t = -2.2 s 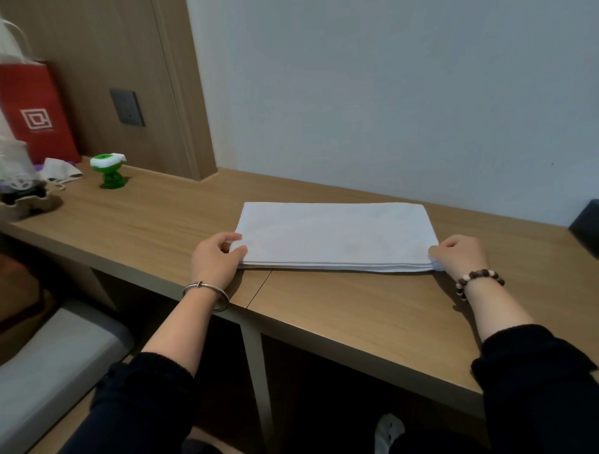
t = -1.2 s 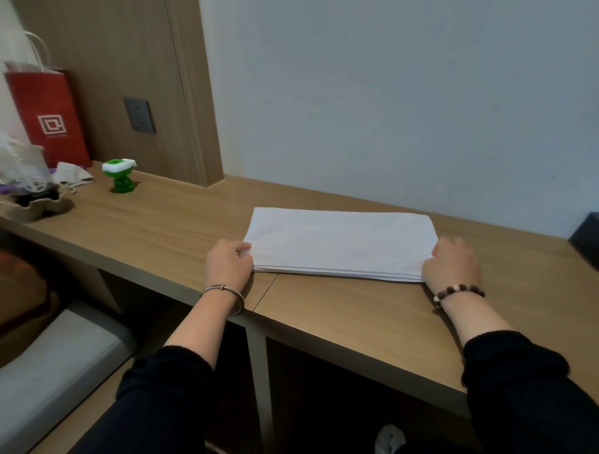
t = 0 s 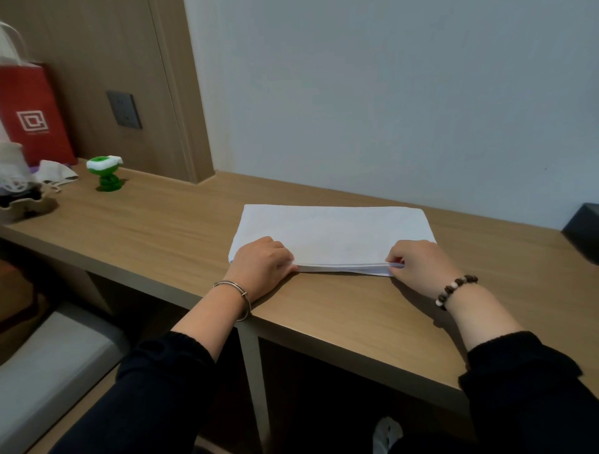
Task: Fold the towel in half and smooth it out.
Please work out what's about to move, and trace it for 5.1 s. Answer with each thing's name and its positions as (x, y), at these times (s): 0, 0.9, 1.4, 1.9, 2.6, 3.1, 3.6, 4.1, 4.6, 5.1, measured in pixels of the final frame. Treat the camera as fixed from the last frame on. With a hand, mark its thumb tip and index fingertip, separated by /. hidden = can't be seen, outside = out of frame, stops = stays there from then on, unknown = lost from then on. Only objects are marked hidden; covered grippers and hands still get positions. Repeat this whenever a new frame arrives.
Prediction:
left hand: (296, 263)/(290, 260) (291, 259)/(290, 259) (279, 262)/(284, 262) (283, 262)/(287, 262) (288, 263)/(288, 264) (286, 262)/(285, 265) (286, 262)/(286, 265) (299, 239)/(284, 258) (306, 246)/(298, 227) (307, 247)/(299, 226)
right hand: (389, 261)/(387, 264) (415, 256)/(401, 255) (423, 249)/(413, 251) (426, 258)/(410, 258) (446, 239)/(436, 258) (432, 237)/(429, 239) (422, 241)/(424, 244) (371, 237)/(378, 253) (346, 228)/(350, 218) (379, 222)/(389, 211)

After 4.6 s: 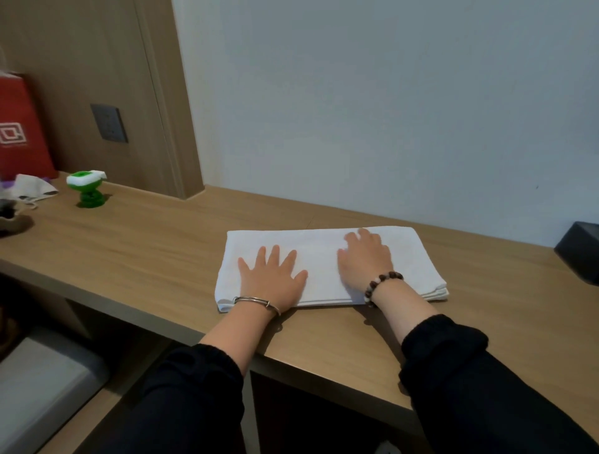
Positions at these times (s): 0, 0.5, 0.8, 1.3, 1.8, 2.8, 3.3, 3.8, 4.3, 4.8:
left hand: (301, 267)/(292, 246) (301, 268)/(293, 246) (301, 269)/(292, 246) (287, 277)/(277, 252) (293, 254)/(297, 231) (252, 254)/(242, 235) (222, 291)/(221, 268) (228, 290)/(224, 260) (213, 301)/(225, 288) (214, 310)/(209, 310)
right hand: (342, 248)/(346, 237) (375, 241)/(384, 229) (354, 236)/(368, 221) (316, 252)/(321, 235) (316, 254)/(320, 236) (320, 257)/(325, 239) (322, 255)/(329, 240) (323, 256)/(329, 240) (249, 292)/(243, 280) (250, 291)/(246, 284)

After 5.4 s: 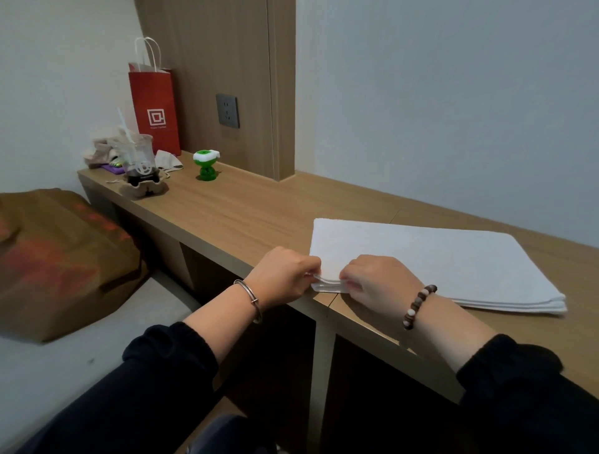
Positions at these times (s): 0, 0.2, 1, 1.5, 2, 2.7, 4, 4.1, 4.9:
folded white towel: (427, 263) (428, 264) (424, 267) (416, 268) (414, 268) (413, 270) (399, 276) (392, 259) (135, 164)
left hand: (314, 272)/(312, 269) (314, 272)/(314, 270) (322, 267)/(304, 278) (369, 257)/(361, 237) (366, 247)/(368, 227) (358, 253)/(347, 234) (366, 244)/(364, 238) (358, 231)/(356, 224) (98, 139)/(98, 137)
right hand: (339, 277)/(337, 274) (349, 274)/(347, 275) (363, 276)/(359, 288) (399, 255)/(404, 240) (430, 253)/(436, 237) (483, 262)/(494, 251) (409, 248)/(418, 245) (401, 235)/(410, 232) (157, 149)/(169, 143)

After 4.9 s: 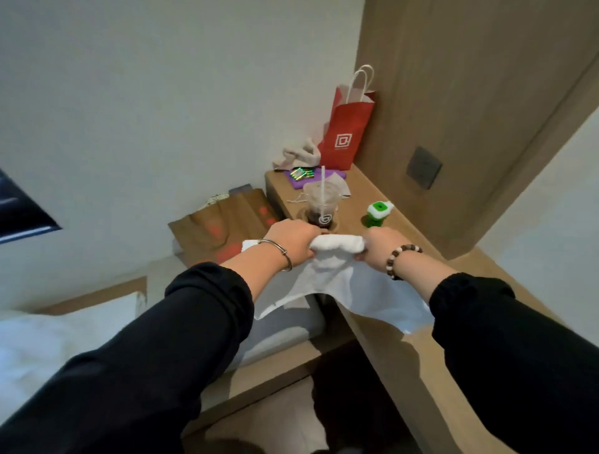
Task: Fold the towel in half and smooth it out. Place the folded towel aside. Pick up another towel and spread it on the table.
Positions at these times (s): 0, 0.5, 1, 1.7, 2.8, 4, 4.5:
folded white towel: (335, 276) (174, 249) outside outside outside outside outside
left hand: (314, 248)/(314, 244) (161, 243)/(158, 240) outside outside outside outside outside
right hand: (355, 255)/(368, 256) (204, 238)/(211, 233) (55, 284)/(69, 274) outside outside outside outside

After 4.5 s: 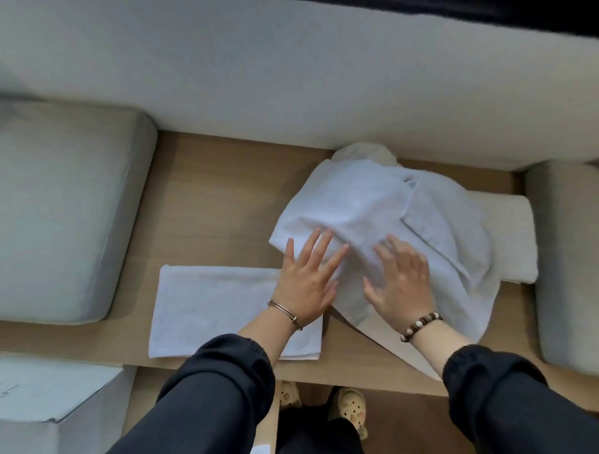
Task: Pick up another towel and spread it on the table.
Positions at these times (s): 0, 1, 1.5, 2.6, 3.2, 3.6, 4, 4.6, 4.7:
white towel with a label: (384, 220) (396, 221) (429, 210) hidden hidden hidden hidden hidden hidden
left hand: (332, 282)/(342, 242) (390, 253)/(388, 197) (379, 207)/(389, 195) unknown
right hand: (364, 282)/(377, 243) (434, 242)/(437, 222) (522, 238)/(524, 191) unknown

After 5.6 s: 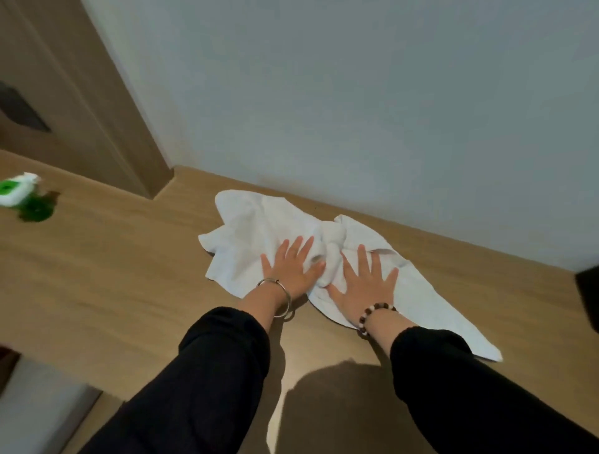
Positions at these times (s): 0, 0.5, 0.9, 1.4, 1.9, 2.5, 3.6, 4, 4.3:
white towel with a label: (329, 260) (327, 260) (318, 309) (321, 371) (327, 312) (331, 322) (326, 341) (330, 331) (336, 323)
left hand: (321, 259)/(310, 235) (303, 247)/(299, 239) (285, 319)/(280, 296) (263, 396)/(267, 388) (281, 349)/(282, 333) (200, 317)/(202, 303) (335, 334)/(326, 297) (338, 338)/(327, 297) (338, 332)/(327, 295)
right hand: (325, 280)/(342, 248) (327, 272)/(336, 244) (337, 318)/(343, 296) (351, 364)/(380, 323) (409, 271)/(434, 237) (376, 325)/(371, 316) (400, 311)/(399, 326) (437, 260)/(431, 259) (380, 277)/(390, 248)

